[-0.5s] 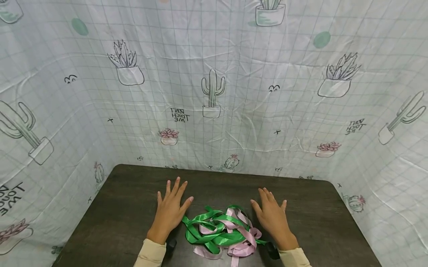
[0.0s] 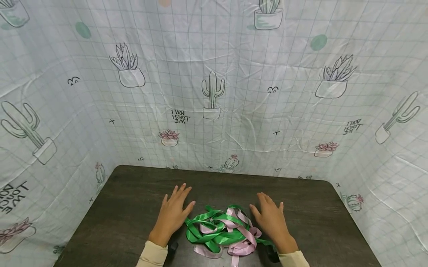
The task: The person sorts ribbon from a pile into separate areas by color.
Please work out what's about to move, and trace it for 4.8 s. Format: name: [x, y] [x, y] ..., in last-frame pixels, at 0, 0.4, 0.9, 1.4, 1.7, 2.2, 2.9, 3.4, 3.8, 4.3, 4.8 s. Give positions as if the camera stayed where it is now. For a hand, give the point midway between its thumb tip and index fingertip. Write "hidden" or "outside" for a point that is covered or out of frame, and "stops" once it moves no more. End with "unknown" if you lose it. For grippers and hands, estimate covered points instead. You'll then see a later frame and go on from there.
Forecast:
green satin ribbon: hidden hidden hidden [225, 218] [225, 219] [228, 211] [230, 205] [232, 205] [230, 200] [229, 199] [230, 195]
left hand: [201, 194] [208, 197] [219, 203] [227, 213] [228, 214] [231, 213] [233, 207] [227, 203] [221, 201] [217, 197] [209, 193]
right hand: [260, 199] [256, 204] [249, 213] [239, 222] [240, 224] [242, 214] [242, 205] [247, 202] [253, 200] [258, 198] [265, 195]

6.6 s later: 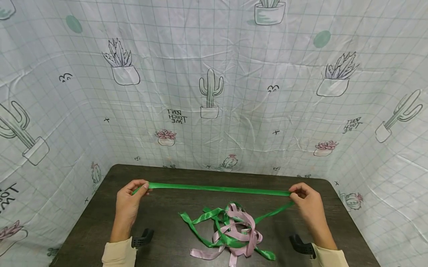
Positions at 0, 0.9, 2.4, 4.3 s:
green satin ribbon: [224, 190] [221, 190] [218, 194] [218, 178]
left hand: [158, 182] [130, 182] [111, 183] [137, 164]
right hand: [296, 192] [309, 193] [328, 196] unknown

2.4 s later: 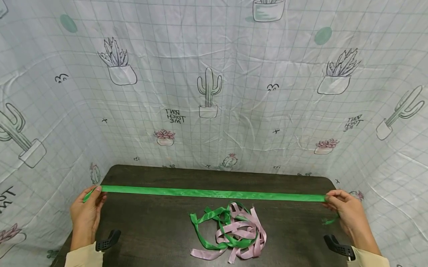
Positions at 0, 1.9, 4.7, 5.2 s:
green satin ribbon: [218, 194] [218, 176] [221, 178] [221, 178]
left hand: [110, 184] [136, 165] [128, 173] [130, 177]

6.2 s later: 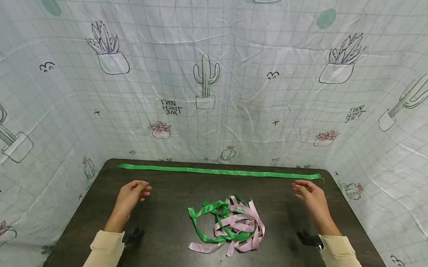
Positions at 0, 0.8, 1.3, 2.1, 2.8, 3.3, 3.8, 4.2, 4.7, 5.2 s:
green satin ribbon: [212, 240] [212, 240] [212, 240] [210, 243] [208, 244] [207, 241] [210, 214] [215, 205] [224, 194] [227, 186]
left hand: [155, 183] [172, 193] [187, 201] [210, 225] [208, 235] [207, 235] [205, 216] [205, 203] [198, 193] [187, 185]
right hand: [301, 181] [276, 189] [254, 198] [220, 230] [214, 244] [219, 241] [223, 219] [228, 204] [242, 192] [251, 186]

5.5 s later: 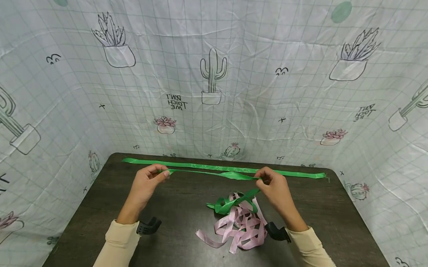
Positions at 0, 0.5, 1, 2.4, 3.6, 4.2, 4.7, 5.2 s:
green satin ribbon: [231, 175] [227, 172] [224, 169] [221, 171] stops
left hand: [179, 173] [173, 169] [167, 163] [158, 163] [143, 164] [143, 167] [146, 167] [155, 167]
right hand: [263, 179] [264, 174] [272, 172] [281, 174] [300, 175] [305, 174] [307, 174] [298, 173]

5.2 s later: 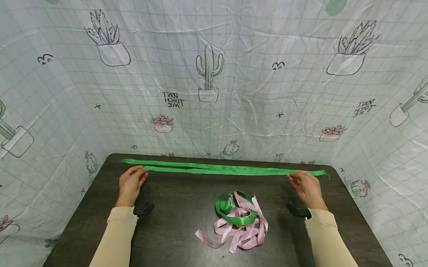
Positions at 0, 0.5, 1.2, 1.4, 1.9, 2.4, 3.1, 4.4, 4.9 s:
left hand: [153, 166] [160, 165] [163, 161] [163, 162] [162, 163] [153, 167] [164, 172] [201, 190] [225, 184]
right hand: [298, 171] [292, 173] [291, 171] [292, 172] [294, 172] [304, 175] [304, 179] [259, 188] [253, 192]

